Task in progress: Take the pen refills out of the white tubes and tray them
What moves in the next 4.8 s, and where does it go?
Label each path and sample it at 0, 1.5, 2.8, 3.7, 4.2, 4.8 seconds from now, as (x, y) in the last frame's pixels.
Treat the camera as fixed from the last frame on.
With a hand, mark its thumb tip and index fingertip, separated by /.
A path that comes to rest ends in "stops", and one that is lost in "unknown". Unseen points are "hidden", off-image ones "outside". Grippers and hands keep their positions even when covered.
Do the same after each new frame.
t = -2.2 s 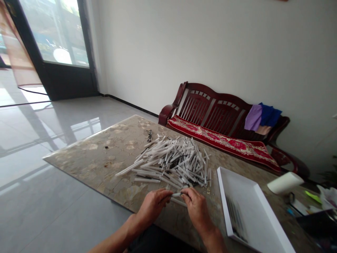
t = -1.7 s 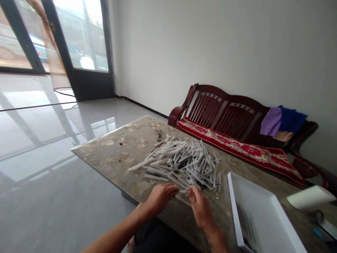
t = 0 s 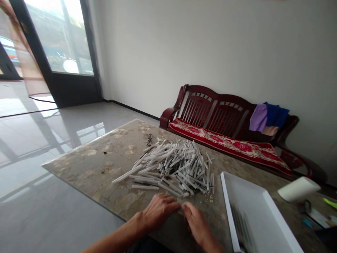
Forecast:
translucent white pen tube: (180, 207) (182, 198) (183, 213) (249, 231) hidden hidden
left hand: (178, 209)/(175, 213) (174, 184)/(171, 184) (178, 199)/(173, 202) (172, 206)/(176, 206) (173, 207)/(178, 210) (172, 203)/(175, 203)
right hand: (181, 205)/(181, 217) (193, 209)/(188, 202) (190, 220)/(184, 227) (254, 235)/(251, 238) (189, 187)/(192, 187) (189, 197)/(185, 197)

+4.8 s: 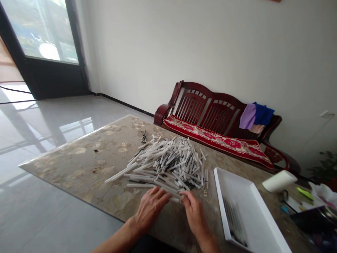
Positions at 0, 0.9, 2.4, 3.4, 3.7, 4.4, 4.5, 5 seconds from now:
translucent white pen tube: (174, 199) (166, 186) (168, 196) (162, 195) (158, 191) (163, 191) (165, 192) (171, 197)
thin pen refill: hidden (190, 172) (177, 197) hidden hidden hidden hidden hidden
left hand: (168, 200)/(171, 199) (163, 188)/(166, 189) (162, 198)/(166, 198) (158, 198)/(163, 199) (153, 195)/(158, 194) (159, 193)/(163, 195) (162, 195)/(165, 197) (167, 199)/(171, 202)
right hand: (185, 193)/(180, 193) (192, 175)/(187, 172) (186, 197)/(180, 197) (178, 176)/(173, 174) (165, 172)/(161, 173) (169, 185)/(169, 184) (171, 189)/(171, 187) (174, 195)/(174, 195)

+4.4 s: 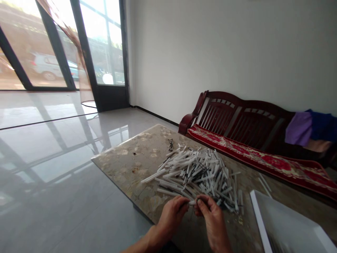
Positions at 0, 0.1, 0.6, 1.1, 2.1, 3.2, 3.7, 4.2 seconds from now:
translucent white pen tube: (191, 203) (193, 205) (200, 212) (205, 223) (205, 227) (211, 223) (222, 226) (223, 218)
left hand: (187, 204)/(191, 207) (189, 207)/(193, 211) (195, 213)/(199, 218) (198, 221)/(200, 228) (199, 226)/(201, 232) (209, 226)/(206, 228) (203, 197)/(207, 201) (203, 188)/(204, 191)
right hand: (198, 198)/(197, 197) (200, 202)/(199, 201) (204, 210)/(203, 210) (212, 221)/(209, 230) (212, 224)/(208, 237) (212, 227)/(206, 224) (234, 235)/(228, 232) (235, 240)/(227, 229)

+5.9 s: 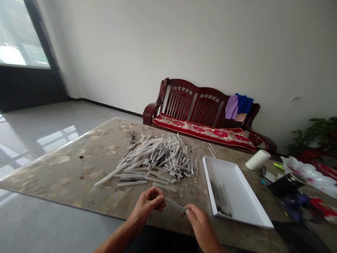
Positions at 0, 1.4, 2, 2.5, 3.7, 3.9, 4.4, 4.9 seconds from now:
translucent white pen tube: hidden hidden (164, 183) (154, 177) (157, 177) (157, 177) (142, 178) (138, 179)
thin pen refill: hidden hidden hidden hidden (166, 169) (166, 170) (148, 171) hidden
left hand: (166, 194)/(162, 196) (151, 187)/(155, 187) (160, 185)/(167, 177) (151, 180)/(155, 179) (153, 183)/(157, 180) (154, 184)/(157, 181) (139, 185)/(144, 182) (136, 184)/(141, 181)
right hand: (184, 208)/(181, 215) (184, 168)/(185, 162) (166, 180)/(163, 184) (164, 154)/(162, 156) (171, 164)/(172, 165) (167, 167)/(167, 169) (151, 167)/(147, 167) (145, 164)/(142, 168)

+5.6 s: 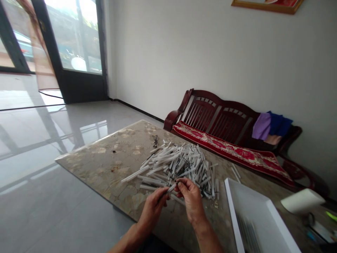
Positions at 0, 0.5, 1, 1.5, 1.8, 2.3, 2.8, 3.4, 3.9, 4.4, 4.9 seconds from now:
translucent white pen tube: (172, 188) (176, 193) (182, 199) (184, 206) (183, 206) (182, 211) (180, 215) (180, 205) (180, 201) (184, 194) (183, 190)
left hand: (168, 194)/(172, 191) (171, 198)/(177, 195) (171, 204)/(180, 203) (173, 209)/(182, 211) (173, 209)/(181, 213) (173, 213)/(178, 218) (172, 216)/(171, 222) (165, 193)/(166, 195) (164, 168)/(168, 169) (168, 171)/(170, 171) (171, 186)/(173, 186)
right hand: (178, 181)/(177, 181) (183, 190)/(180, 189) (190, 196)/(187, 203) (190, 203)/(188, 208) (190, 205)/(188, 209) (188, 207)/(187, 220) (183, 209)/(183, 224) (184, 208)/(182, 219) (186, 207)/(184, 214) (192, 201)/(187, 200) (197, 197)/(190, 192)

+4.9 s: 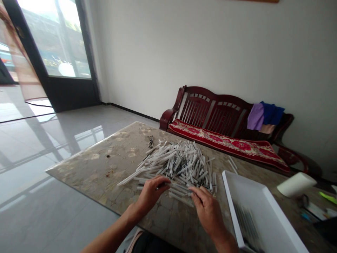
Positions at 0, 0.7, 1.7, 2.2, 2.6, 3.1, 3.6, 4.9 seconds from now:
translucent white pen tube: (180, 187) (183, 197) (234, 215) (257, 222) hidden hidden hidden hidden
translucent white pen tube: hidden hidden hidden hidden hidden (187, 200) (180, 198) (181, 196)
thin pen refill: hidden hidden hidden hidden hidden hidden (200, 180) (190, 196)
left hand: (168, 185)/(170, 184) (171, 195)/(174, 194) (169, 199)/(171, 201) (168, 202)/(170, 205) (168, 205)/(171, 207) (178, 200)/(186, 194) (171, 202)/(178, 200) (177, 199)/(182, 197)
right hand: (194, 193)/(187, 189) (197, 203)/(190, 198) unknown

